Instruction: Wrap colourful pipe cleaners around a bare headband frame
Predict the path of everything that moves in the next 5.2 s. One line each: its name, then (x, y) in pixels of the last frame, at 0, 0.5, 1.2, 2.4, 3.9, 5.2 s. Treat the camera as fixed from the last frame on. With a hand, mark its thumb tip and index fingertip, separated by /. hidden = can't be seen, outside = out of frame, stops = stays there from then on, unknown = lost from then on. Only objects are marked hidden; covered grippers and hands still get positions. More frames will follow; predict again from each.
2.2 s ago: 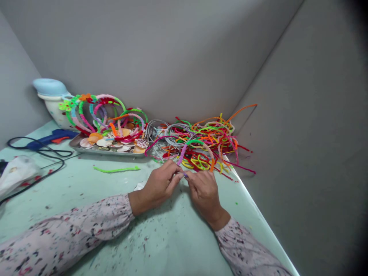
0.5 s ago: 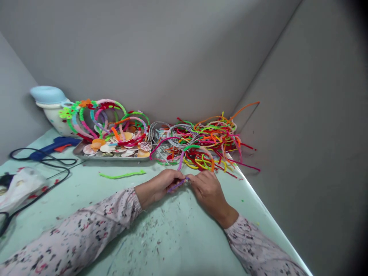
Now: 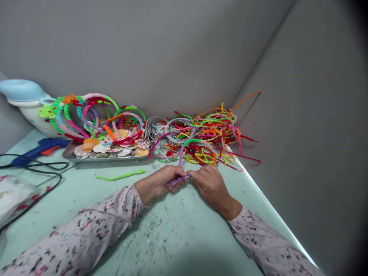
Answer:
left hand: (185, 176)/(182, 180) (187, 177)/(185, 182) (192, 176)/(190, 173) (189, 172)/(184, 175) stops

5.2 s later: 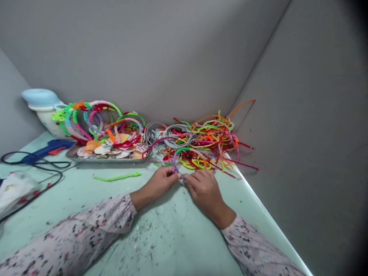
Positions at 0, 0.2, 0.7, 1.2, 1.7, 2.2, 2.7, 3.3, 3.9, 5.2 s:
headband wrapped in multicoloured pipe cleaners: (189, 150) (189, 151) (189, 145) (198, 142) (195, 153) (195, 164) (195, 172) (195, 178) (200, 172) (200, 171)
right hand: (188, 181)/(183, 177) (187, 181)/(185, 175) (199, 168)/(199, 173) (192, 174)/(186, 178) (190, 175)/(187, 178) (191, 175)/(187, 177) (191, 176)/(186, 182) (190, 177)/(187, 186) (194, 173)/(190, 183) (196, 173)/(190, 182)

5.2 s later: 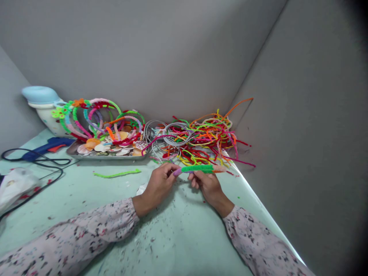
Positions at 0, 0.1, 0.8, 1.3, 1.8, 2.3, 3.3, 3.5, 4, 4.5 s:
headband wrapped in multicoloured pipe cleaners: (199, 168) (199, 168) (199, 168) (199, 173) (200, 164) (199, 159) (200, 157) (201, 153) stops
left hand: (180, 169)/(181, 174) (180, 170)/(181, 175) (179, 170)/(180, 175) (177, 176)/(181, 178) (184, 175)/(183, 182) (185, 176)/(180, 183) (185, 174)/(179, 182) (184, 176)/(182, 180) (180, 175)/(182, 174) (181, 174)/(182, 176)
right hand: (194, 169)/(189, 178) (194, 169)/(189, 178) (194, 169)/(189, 178) (195, 169)/(190, 169) stops

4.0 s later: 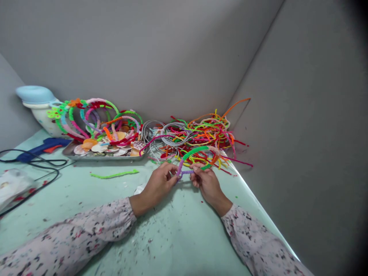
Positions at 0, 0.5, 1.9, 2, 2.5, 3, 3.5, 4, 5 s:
headband wrapped in multicoloured pipe cleaners: (199, 150) (199, 150) (197, 156) (200, 161) (199, 156) (197, 157) (198, 159) (197, 182) (200, 151)
left hand: (178, 175)/(180, 174) (179, 174)/(180, 176) (181, 175)/(178, 176) (181, 175)/(177, 177) (181, 172)/(178, 175) (181, 172)/(176, 177) (179, 170)/(174, 177) (178, 174)/(174, 179) (182, 175)/(180, 170)

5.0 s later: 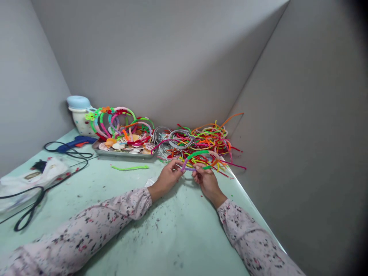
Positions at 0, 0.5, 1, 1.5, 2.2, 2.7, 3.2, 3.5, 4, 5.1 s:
left hand: (187, 170)/(185, 167) (185, 170)/(186, 171) (186, 170)/(184, 173) (187, 171)/(182, 175) (186, 173)/(183, 176) (184, 172)/(182, 177) (185, 172)/(184, 174) stops

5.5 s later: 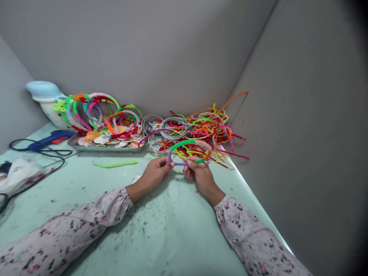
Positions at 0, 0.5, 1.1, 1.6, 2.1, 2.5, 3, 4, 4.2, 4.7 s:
headband wrapped in multicoloured pipe cleaners: (189, 143) (188, 145) (188, 144) (188, 144) (188, 141) (192, 143) (194, 142) (194, 143) (194, 146) (193, 153)

